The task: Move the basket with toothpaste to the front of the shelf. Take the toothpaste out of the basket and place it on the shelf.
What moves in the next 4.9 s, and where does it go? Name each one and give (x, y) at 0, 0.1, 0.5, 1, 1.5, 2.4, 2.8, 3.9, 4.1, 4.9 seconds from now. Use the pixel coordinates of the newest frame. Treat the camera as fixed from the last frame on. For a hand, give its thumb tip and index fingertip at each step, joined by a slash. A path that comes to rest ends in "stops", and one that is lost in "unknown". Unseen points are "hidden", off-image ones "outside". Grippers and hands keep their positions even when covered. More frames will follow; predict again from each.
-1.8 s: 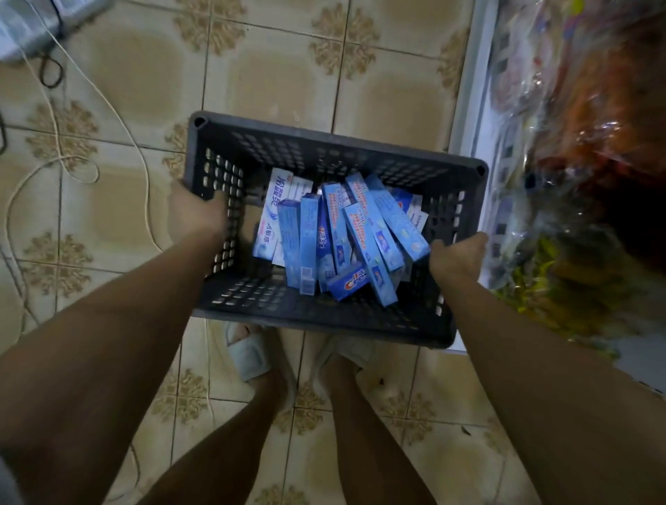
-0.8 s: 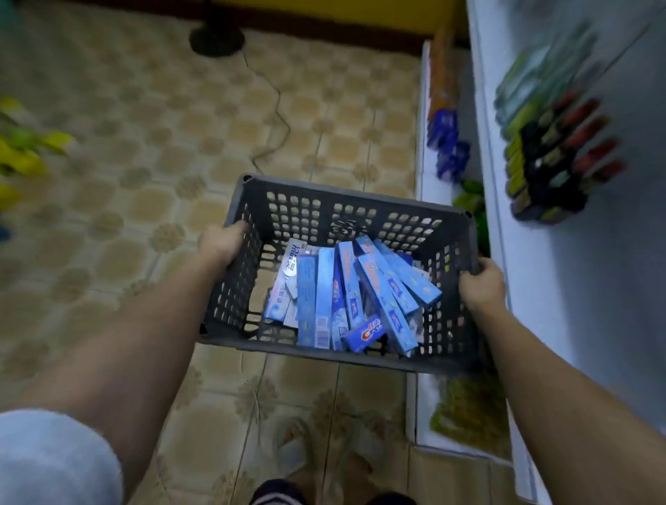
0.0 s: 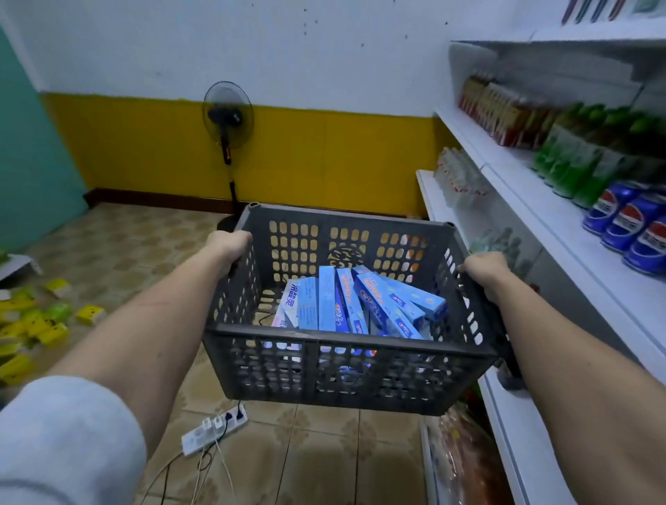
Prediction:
black plastic basket: (349, 310) (352, 291) (350, 246) (340, 203) (351, 178) (359, 167) (376, 178) (387, 239) (390, 226) (381, 221)
blue Crest toothpaste box: (327, 300) (327, 300) (327, 300) (327, 300) (327, 300) (327, 300) (327, 300) (327, 300) (327, 300) (380, 255)
blue Crest toothpaste box: (387, 307) (387, 307) (387, 307) (387, 307) (387, 307) (387, 307) (387, 307) (387, 307) (387, 307) (383, 260)
left hand: (251, 236)/(249, 246) (256, 226)/(254, 237) (273, 194)/(269, 206) (288, 163)/(284, 177) (309, 151)/(305, 161) (351, 157)/(345, 162) (377, 175)/(372, 179) unknown
right hand: (460, 270)/(458, 269) (453, 251)/(452, 252) (430, 222)/(428, 227) (404, 192)/(403, 195) (401, 170)/(402, 175) (392, 189)/(398, 196) (395, 206)/(399, 209) (389, 263)/(390, 267) (393, 253)/(397, 256) (382, 259)/(385, 264)

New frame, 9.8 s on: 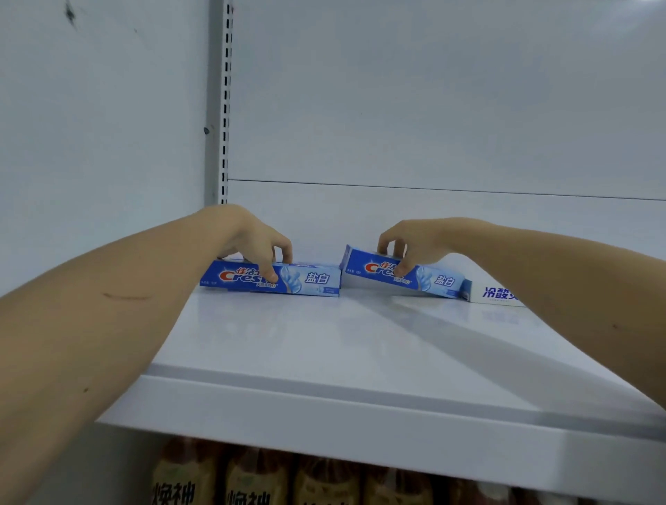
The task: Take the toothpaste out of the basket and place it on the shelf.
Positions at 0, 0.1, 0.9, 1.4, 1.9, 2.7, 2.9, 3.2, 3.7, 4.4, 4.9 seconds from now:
blue Crest toothpaste box: (271, 278) (271, 279) (295, 295) stops
blue Crest toothpaste box: (404, 273) (407, 277) (417, 293) stops
left hand: (272, 283)/(283, 267) (271, 285)/(282, 268) (351, 223)/(333, 224) (506, 203)/(446, 245) unknown
right hand: (394, 275)/(384, 257) (397, 280)/(385, 263) (414, 269)/(403, 243) outside/(571, 253) unknown

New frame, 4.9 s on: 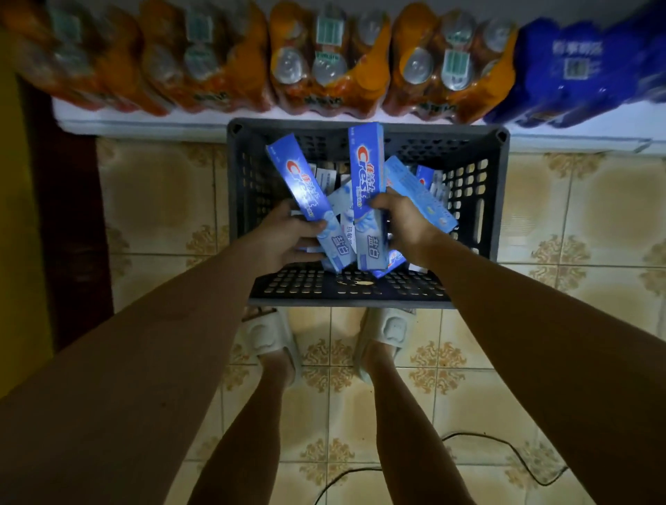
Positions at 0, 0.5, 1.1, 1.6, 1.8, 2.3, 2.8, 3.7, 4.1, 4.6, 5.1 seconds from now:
blue Crest toothpaste box: (310, 203) (205, 145) hidden hidden hidden hidden hidden hidden hidden hidden hidden
blue Crest toothpaste box: (368, 196) (434, 154) hidden hidden hidden hidden hidden hidden hidden hidden hidden
left hand: (327, 228)/(318, 211) (230, 224)/(248, 176) unknown
right hand: (364, 203)/(361, 197) (342, 232)/(378, 176) unknown

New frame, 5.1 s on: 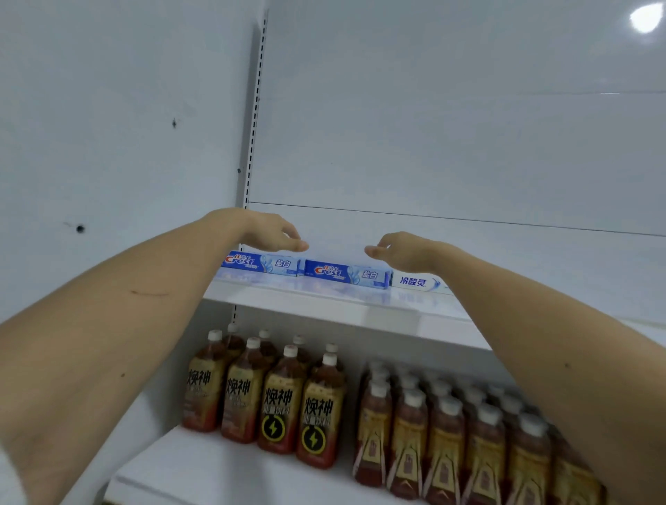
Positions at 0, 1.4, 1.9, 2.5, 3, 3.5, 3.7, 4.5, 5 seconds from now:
left hand: (309, 245)/(298, 244) outside outside outside unknown
right hand: (369, 245)/(382, 250) outside outside outside outside outside outside outside outside

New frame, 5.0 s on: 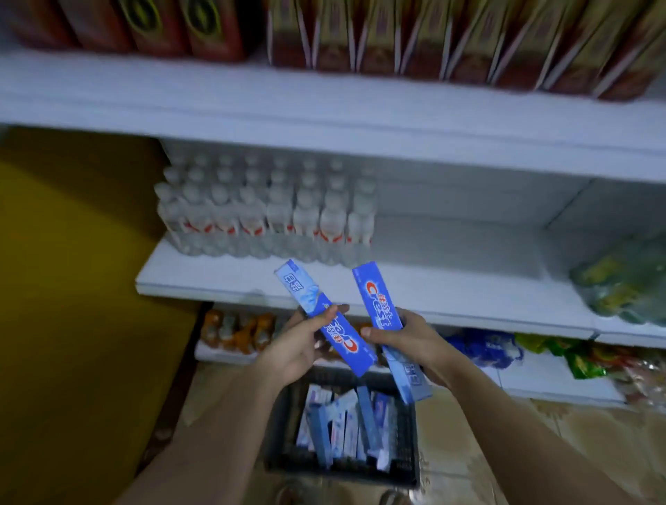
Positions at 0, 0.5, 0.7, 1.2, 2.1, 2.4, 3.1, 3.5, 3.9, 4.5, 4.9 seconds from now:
blue Crest toothpaste box: (326, 318) (276, 231) (254, 213) (39, 45) hidden hidden outside outside outside stops
blue Crest toothpaste box: (392, 333) (399, 197) (415, 134) outside hidden hidden outside outside outside stops
left hand: (337, 308)/(338, 302) (313, 209)/(308, 190) (300, 208)/(278, 187) (129, 10)/outside unknown
right hand: (362, 332)/(370, 327) (351, 200)/(371, 185) (350, 130)/(376, 121) outside unknown

